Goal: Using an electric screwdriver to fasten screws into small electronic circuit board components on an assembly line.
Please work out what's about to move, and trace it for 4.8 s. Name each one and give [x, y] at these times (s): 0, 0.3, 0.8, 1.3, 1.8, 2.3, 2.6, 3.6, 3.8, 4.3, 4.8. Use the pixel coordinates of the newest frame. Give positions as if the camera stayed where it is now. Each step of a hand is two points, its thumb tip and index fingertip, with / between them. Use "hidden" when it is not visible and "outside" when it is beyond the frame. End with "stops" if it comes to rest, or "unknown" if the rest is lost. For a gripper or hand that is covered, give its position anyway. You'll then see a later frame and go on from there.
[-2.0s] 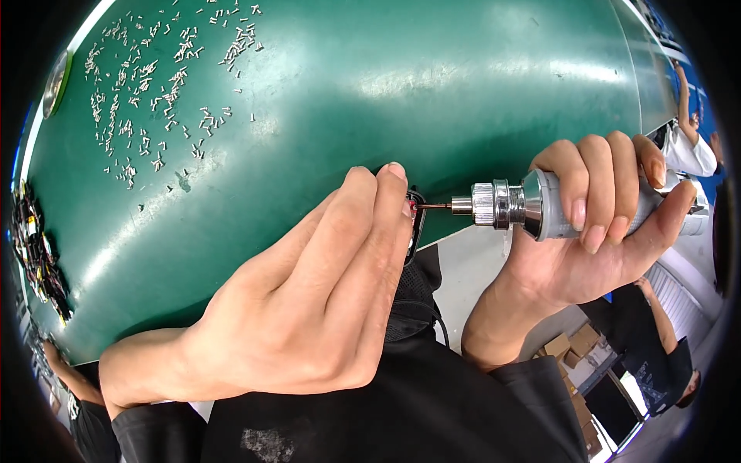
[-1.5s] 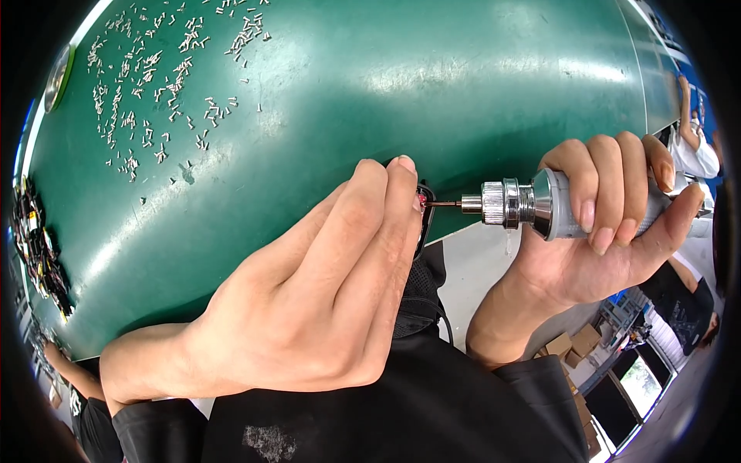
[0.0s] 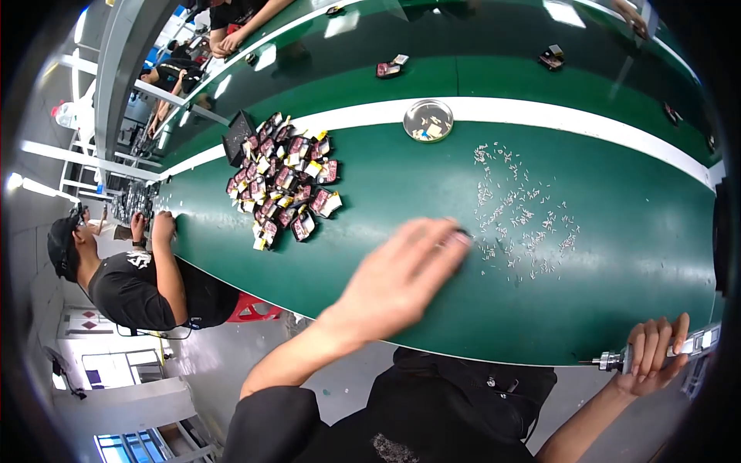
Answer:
silver electric screwdriver: [654, 353] [639, 337] [635, 336] [635, 336] [637, 334] [633, 337] [640, 359] [638, 370] [640, 363] [640, 362] [641, 348]
black module with red circuit board: [461, 237] [254, 151] hidden hidden hidden hidden hidden hidden hidden hidden hidden
tiny silver screw: hidden hidden hidden hidden hidden [494, 250] [539, 347] [550, 359] [558, 358] [578, 354] [561, 348]
left hand: [429, 270]/[455, 238] [270, 178]/[268, 156] [459, 162]/[462, 152] [451, 158]/[451, 157] [475, 208]/[473, 214] [484, 257]/[488, 255] [530, 346]/[537, 338] [549, 356]/[549, 350] [551, 352]/[556, 350] [566, 357]/[561, 349] [432, 197]/[430, 187]
right hand: [680, 362]/[673, 352] [656, 328]/[645, 328] [652, 327]/[640, 328] [651, 326]/[639, 330] [653, 325]/[642, 327] [656, 327]/[645, 330] [688, 344]/[675, 347] [687, 362]/[677, 360] [686, 355]/[676, 352] [683, 348]/[676, 345] [671, 331]/[661, 336]

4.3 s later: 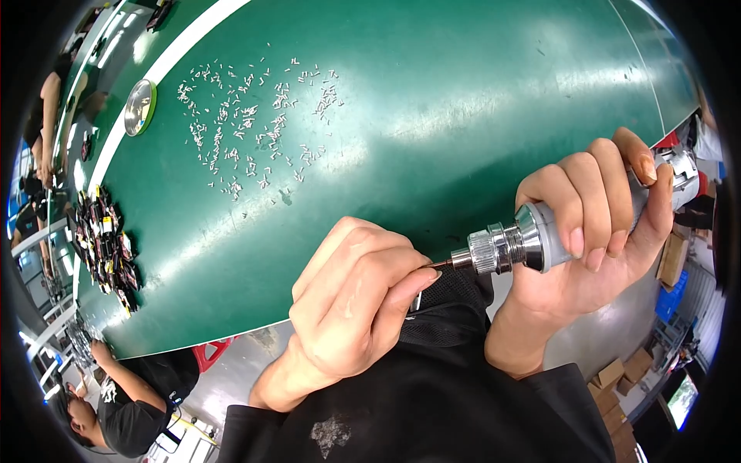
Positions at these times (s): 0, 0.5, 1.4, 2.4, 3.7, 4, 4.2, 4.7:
silver electric screwdriver: [585, 222] [576, 188] [558, 165] [554, 246] [615, 172] [626, 151] [627, 181] [654, 194]
black module with red circuit board: [86, 146] [86, 146] [150, 111] [500, 196] [484, 207] [479, 187] [467, 216] [433, 222]
tiny silver screw: [428, 266] [430, 244] [398, 241] hidden hidden hidden hidden hidden
left hand: [428, 264]/[409, 258] [155, 186]/[148, 178] [155, 136]/[166, 86] [433, 236]/[461, 190] [440, 233]/[458, 204] [436, 230]/[454, 193] [438, 262]/[454, 214] [405, 253]/[420, 212]
right hand: [668, 173]/[652, 173] [621, 144]/[606, 157] [582, 133]/[562, 145] [529, 233]/[514, 245] [696, 157]/[649, 153] [706, 155]/[652, 147] [606, 198]/[587, 191] [650, 222]/[621, 186]

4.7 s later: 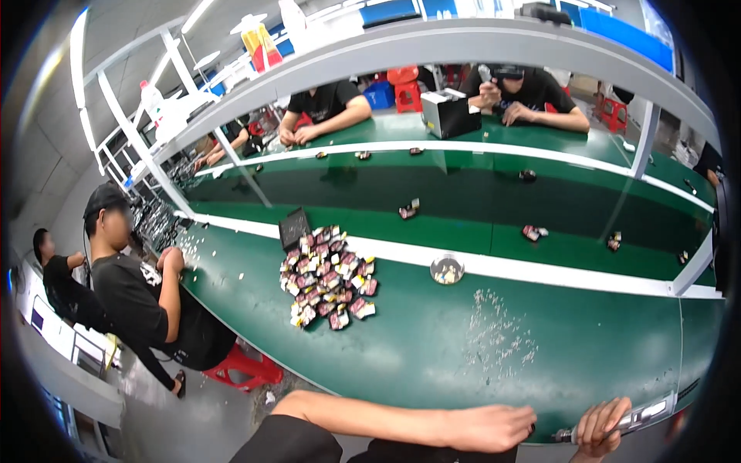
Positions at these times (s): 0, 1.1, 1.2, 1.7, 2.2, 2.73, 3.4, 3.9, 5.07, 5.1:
silver electric screwdriver: [619, 422] [595, 419] [595, 421] [593, 417] [589, 425] [574, 438] [560, 444] [574, 419] [574, 411] [574, 411]
black module with red circuit board: [409, 210] [409, 210] [409, 210] [409, 210] [409, 210] [409, 210] hidden hidden [414, 348] [421, 357]
tiny silver screw: hidden hidden hidden hidden hidden [482, 443] [487, 444] [493, 428] [501, 423] [499, 423]
left hand: [504, 438]/[524, 423] [463, 298]/[467, 292] [462, 299]/[466, 294] [468, 297]/[466, 289] [457, 328]/[458, 325] [474, 432]/[478, 433] [483, 445]/[478, 443] [432, 356]/[438, 350] [414, 348]/[420, 330] [419, 368]/[427, 350]
right hand: [612, 429]/[609, 423] [605, 414]/[596, 417] [605, 412]/[595, 416] [606, 401]/[599, 404] [607, 405]/[601, 410] [618, 417]/[607, 420] [601, 429]/[586, 431] [606, 400]/[597, 403] [594, 401]/[587, 406] [594, 398]/[587, 402]

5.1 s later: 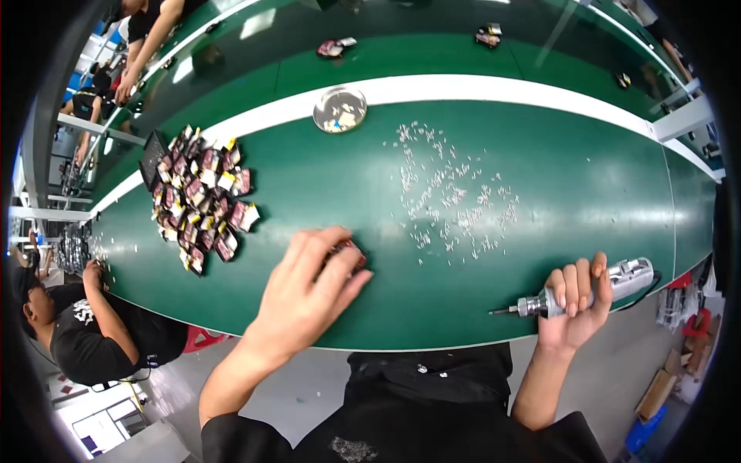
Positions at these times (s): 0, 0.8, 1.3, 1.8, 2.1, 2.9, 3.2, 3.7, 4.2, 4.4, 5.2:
silver electric screwdriver: [587, 289] [503, 363] [531, 363] [538, 335] [528, 330] [582, 345] [586, 316] [574, 307] [578, 315] [582, 326] [569, 373]
black module with red circuit board: [350, 253] [434, 322] [441, 336] [448, 336] [450, 339] [403, 323] [187, 202] hidden hidden hidden hidden
left hand: [353, 269]/[351, 244] [414, 333]/[426, 315] [421, 356]/[433, 329] [421, 357]/[434, 333] [428, 354]/[435, 332] [379, 338]/[392, 316] [217, 221]/[201, 198] [377, 220]/[386, 207] [376, 261]/[377, 263] [384, 296]/[394, 286] [448, 373]/[456, 374]
right hand: [610, 273]/[602, 277] [486, 356]/[483, 355] [523, 362]/[515, 359] [597, 317]/[546, 320] [583, 314]/[536, 318] [582, 401]/[561, 369] [588, 322]/[572, 316] [575, 307]/[563, 310] [574, 305]/[568, 310] [590, 307]/[580, 314] [633, 351]/[611, 363]

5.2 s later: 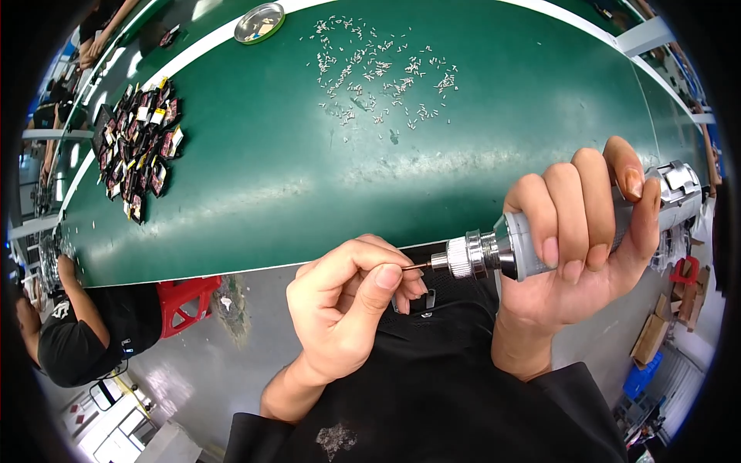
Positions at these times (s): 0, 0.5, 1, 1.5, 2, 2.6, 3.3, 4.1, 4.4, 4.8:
silver electric screwdriver: [575, 229] [559, 174] [538, 181] [535, 180] [535, 182] [541, 185] [446, 247] [525, 192] [504, 160] [475, 147]
black module with red circuit board: [168, 37] [168, 37] [170, 48] [228, 65] [300, 166] [306, 171] [379, 216] [366, 224] stops
tiny silver screw: [404, 269] [407, 229] [407, 239] hidden hidden hidden hidden hidden hidden hidden
left hand: [395, 263]/[409, 267] [345, 184]/[330, 146] [169, 53]/[157, 48] [227, 97]/[230, 64] [315, 207]/[328, 173] [300, 196]/[308, 170] [368, 225]/[375, 210] [359, 257]/[364, 220] [350, 261]/[358, 225] [352, 262]/[361, 225]
right hand: [658, 181]/[636, 193] [596, 135]/[581, 145] [543, 160]/[531, 171] [528, 165]/[520, 171] [533, 157]/[524, 169] [531, 163]/[529, 171] [391, 245]/[398, 250] [543, 178]/[512, 179] [584, 122]/[508, 134] [530, 102]/[470, 128]

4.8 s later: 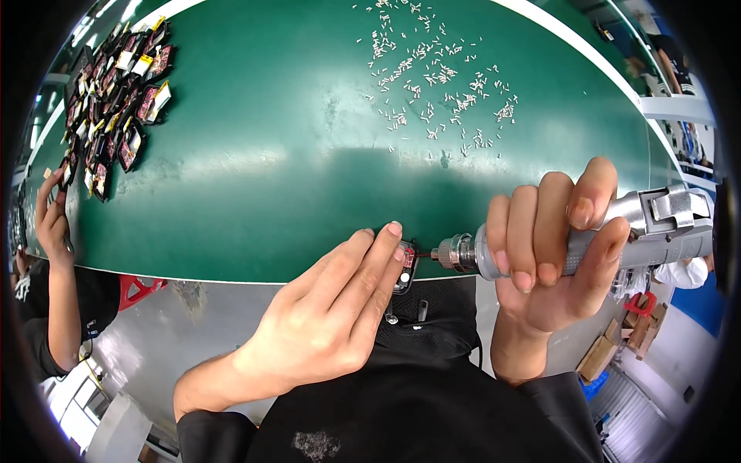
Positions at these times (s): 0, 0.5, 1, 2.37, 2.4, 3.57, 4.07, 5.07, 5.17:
silver electric screwdriver: [579, 240] [615, 238] [587, 240] [578, 224] [580, 220] hidden [576, 229] [614, 316] [614, 311]
left hand: [366, 286]/[388, 250] [374, 289]/[390, 255] [378, 286]/[406, 253] [342, 63]/[355, 42] [339, 66]/[350, 46] [346, 58]/[352, 46] [336, 59]/[331, 52] [424, 327]/[434, 330] [430, 325]/[439, 329]
right hand: [638, 225]/[583, 221] [551, 260]/[540, 246] [500, 295]/[511, 272] [585, 206]/[575, 214] [584, 204]/[574, 213] unknown

